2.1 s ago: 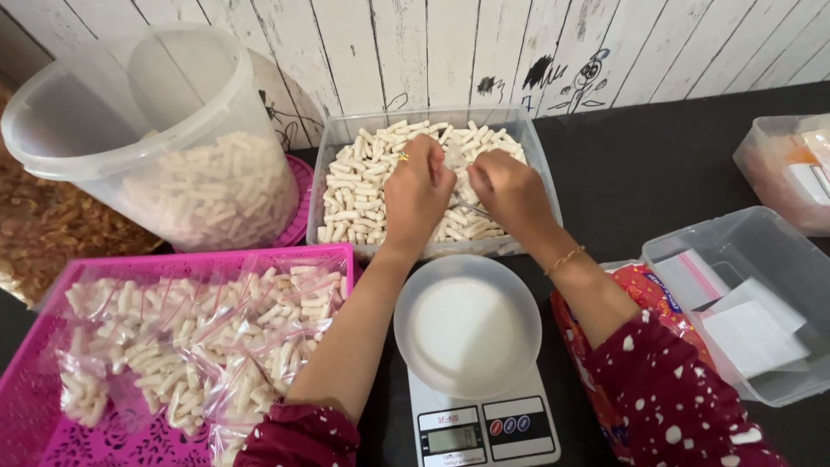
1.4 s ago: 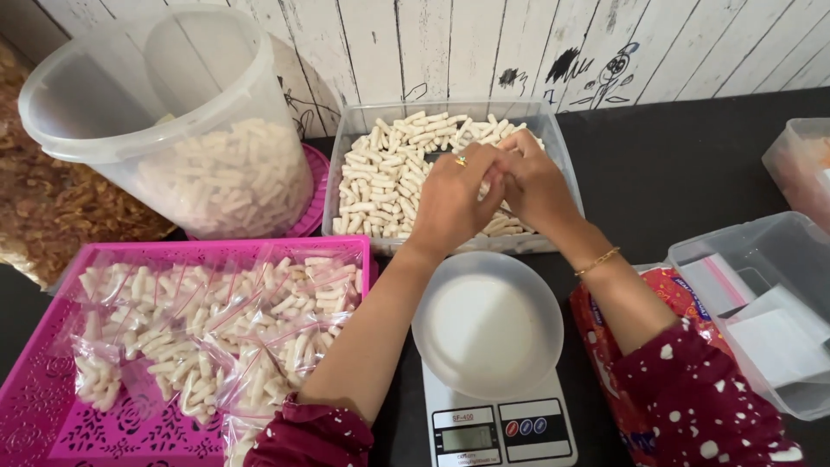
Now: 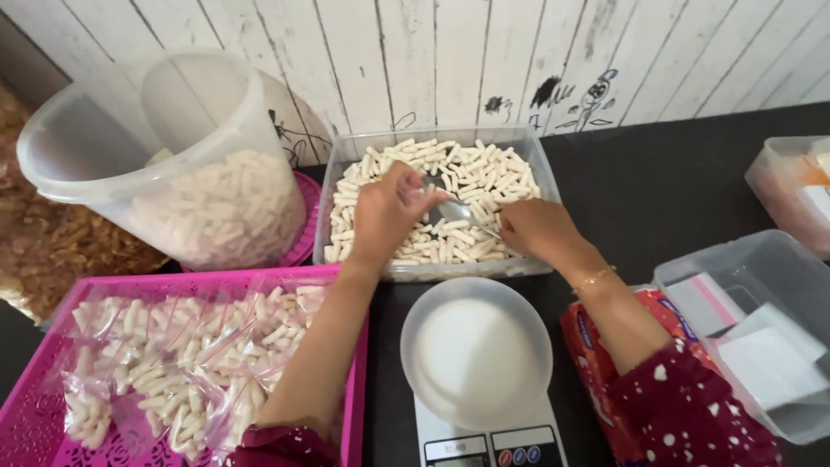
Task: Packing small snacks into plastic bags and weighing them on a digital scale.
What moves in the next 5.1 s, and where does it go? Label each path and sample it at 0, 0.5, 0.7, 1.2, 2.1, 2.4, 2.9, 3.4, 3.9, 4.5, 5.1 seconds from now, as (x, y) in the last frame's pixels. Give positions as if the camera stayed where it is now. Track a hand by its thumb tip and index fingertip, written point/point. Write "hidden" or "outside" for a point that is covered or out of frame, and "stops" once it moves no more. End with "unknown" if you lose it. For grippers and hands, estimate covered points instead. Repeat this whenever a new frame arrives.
metal spoon: (472, 219) (506, 180) (523, 172) (489, 205) (471, 167) (444, 192) (481, 164) (479, 211) (501, 182) (473, 166) (503, 175)
small clear zip bag: (420, 192) (424, 195) (424, 195) (419, 190) (431, 204) (431, 201) (428, 203) (422, 193) (395, 183) (424, 198) (406, 188)
left hand: (453, 203)/(418, 190) (453, 209)/(423, 188) (452, 208)/(422, 189) (453, 205)/(421, 187) (460, 220)/(423, 198) (464, 220)/(432, 197) (465, 213)/(433, 195) (455, 206)/(427, 191) (417, 186)/(390, 175) (450, 212)/(422, 194) (439, 192)/(406, 183)
right hand: (504, 232)/(517, 240) (533, 173)/(531, 172) (548, 154)/(543, 156) (501, 190)/(497, 200) (491, 153)/(481, 155) (444, 186)/(440, 189) (506, 146)/(497, 152) (488, 197)/(485, 202) (529, 160)/(520, 167) (495, 152)/(485, 155) (519, 158)/(512, 164)

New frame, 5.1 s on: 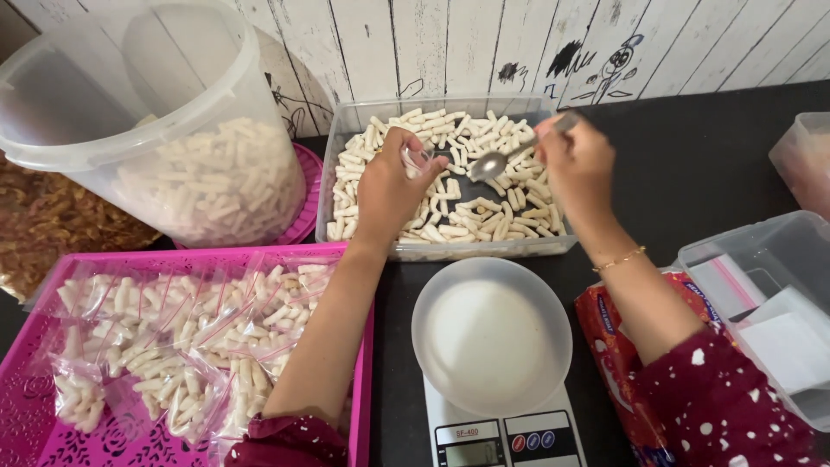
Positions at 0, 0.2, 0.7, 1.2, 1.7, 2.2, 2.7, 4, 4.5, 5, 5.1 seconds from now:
metal spoon: (521, 148) (497, 171) (518, 158) (495, 134) (513, 119) (508, 131) (495, 144) hidden (468, 211) stops
small clear zip bag: (416, 161) (415, 160) (410, 159) (433, 167) (429, 165) (427, 170) (431, 174) (485, 182) (484, 341) (480, 364) (480, 364)
left hand: (451, 166)/(416, 155) (450, 165)/(416, 156) (440, 164)/(407, 155) (463, 183)/(430, 164) (464, 171)/(434, 162) (472, 180)/(441, 156) (467, 174)/(442, 157) (504, 190)/(507, 130) (441, 277)/(434, 253) (422, 278)/(421, 259) (421, 280)/(423, 259)
right hand: (539, 130)/(531, 137) (513, 158)/(507, 156) (543, 137)/(533, 144) (511, 121)/(500, 124) (552, 105)/(539, 114) (555, 105)/(540, 113) (534, 123)/(522, 131) (508, 174)/(503, 158) (508, 308)/(497, 292) (532, 319)/(536, 323) (538, 323)/(540, 334)

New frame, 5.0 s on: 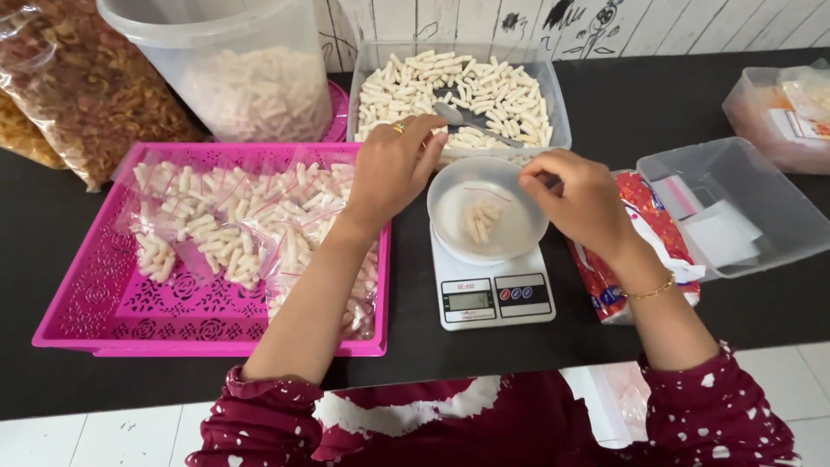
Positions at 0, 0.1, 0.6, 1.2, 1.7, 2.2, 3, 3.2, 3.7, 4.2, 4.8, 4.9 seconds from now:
small clear zip bag: (482, 217) (482, 217) (480, 216) (468, 205) (470, 202) (463, 203) (257, 298) (244, 291) stops
small clear zip bag: hidden hidden hidden hidden hidden hidden hidden hidden hidden (708, 225) (765, 163) (780, 159)
left hand: (445, 140)/(444, 128) (444, 141)/(445, 128) (446, 144)/(447, 130) (471, 185)/(467, 181) (473, 188)/(464, 184) (475, 182)/(463, 176) (136, 243)/(168, 236) (143, 239)/(173, 233) (650, 168)/(634, 175) (683, 218)/(685, 205) (727, 164)/(723, 158) (731, 167)/(725, 150)
right hand: (523, 181)/(525, 183) (526, 180)/(528, 189) (500, 192)/(495, 182) (487, 190)/(485, 178) (481, 194)/(486, 193) (475, 182)/(478, 183) (265, 301)/(265, 287) (286, 286)/(280, 266) (738, 165)/(720, 195) (720, 226)/(741, 221) (796, 164)/(794, 153) (791, 163)/(797, 150)

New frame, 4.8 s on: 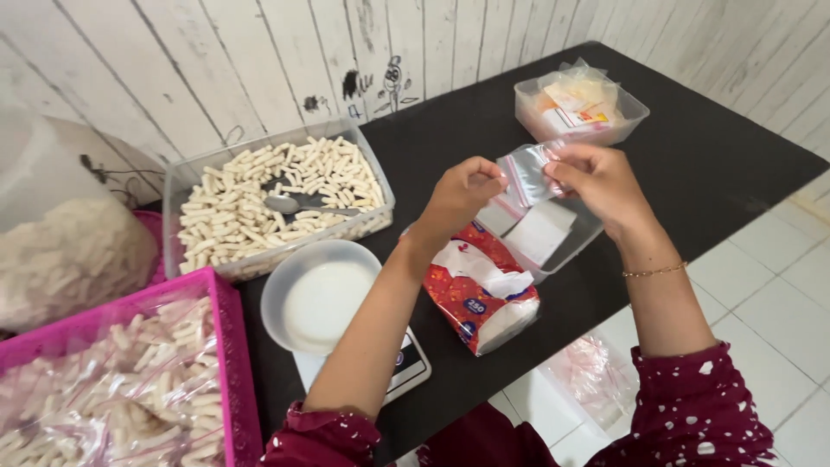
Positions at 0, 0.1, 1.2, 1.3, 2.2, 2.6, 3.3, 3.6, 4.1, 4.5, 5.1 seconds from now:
small clear zip bag: (532, 173) (539, 168) (512, 158) (475, 140) (278, 150) (286, 158) (295, 173) (302, 175) (302, 177) (315, 178) (298, 179)
left hand: (506, 183)/(504, 177) (507, 186)/(502, 170) (482, 159)/(485, 151) (436, 145)/(437, 134) (290, 154)/(291, 148) (295, 161)/(288, 154) (294, 169)/(294, 165) (295, 181)/(287, 181) (301, 181)/(296, 168) (326, 206)/(302, 151) (315, 190)/(287, 173)
right hand: (550, 168)/(548, 158) (546, 168)/(548, 155) (532, 152)/(551, 127) (510, 135)/(538, 88) (297, 167)/(298, 158) (296, 165)/(297, 166) (299, 166)/(299, 165) (307, 168)/(313, 170) (303, 179)/(294, 183) (317, 186)/(307, 188) (309, 173)/(307, 168)

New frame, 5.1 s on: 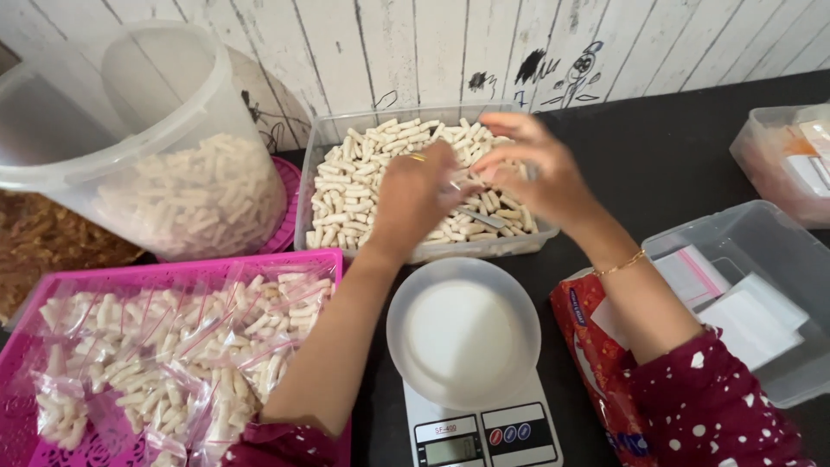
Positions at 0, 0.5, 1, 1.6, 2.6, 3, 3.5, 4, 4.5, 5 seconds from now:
metal spoon: (477, 217) (467, 213) (522, 170) (483, 200) (515, 146) (504, 153) (466, 150) (477, 124) (477, 128) (506, 153)
small clear zip bag: (462, 179) (420, 168) (425, 176) (426, 179) (426, 178) (433, 185) (433, 181) (427, 172) (426, 173) (394, 163)
left hand: (473, 194)/(450, 167) (459, 181)/(413, 160) (460, 190)/(425, 173) (455, 192)/(429, 175) (457, 196)/(415, 175) (465, 199)/(421, 189) (470, 200)/(427, 180) (462, 176)/(431, 167) (464, 181)/(439, 153) (433, 161)/(397, 161)
right hand: (482, 178)/(480, 170) (495, 223)/(505, 227) (548, 114)/(546, 128) (507, 168)/(499, 177) (580, 115)/(564, 125) (569, 123)/(552, 130) (490, 130)/(480, 128) (527, 101)/(515, 107) (537, 113)/(522, 113) (540, 128)/(531, 135)

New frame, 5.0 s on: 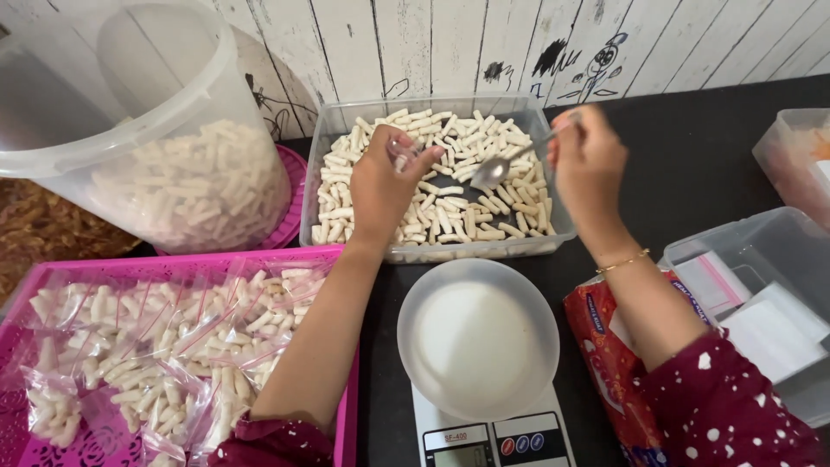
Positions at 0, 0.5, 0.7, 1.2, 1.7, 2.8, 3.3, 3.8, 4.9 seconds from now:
metal spoon: (525, 149) (489, 179) (490, 171) (486, 185) (494, 175) (501, 115) (516, 126) (514, 127) (492, 223)
small clear zip bag: (406, 156) (403, 156) (401, 154) (400, 157) (394, 149) (435, 166) (433, 173) (435, 176) (445, 193)
left hand: (447, 155)/(408, 154) (445, 150)/(404, 148) (442, 149)/(401, 147) (438, 150)/(400, 150) (437, 140)/(395, 140) (472, 172)/(448, 161) (476, 184)/(453, 159) (479, 186)/(462, 161) (462, 184)/(467, 149)
right hand: (563, 123)/(552, 131) (525, 156)/(515, 160) (547, 138)/(534, 144) (513, 165)/(502, 167) (536, 142)/(526, 150) (569, 97)/(547, 98) (589, 87)/(574, 98) (583, 92)/(567, 105) (497, 187)/(500, 195)

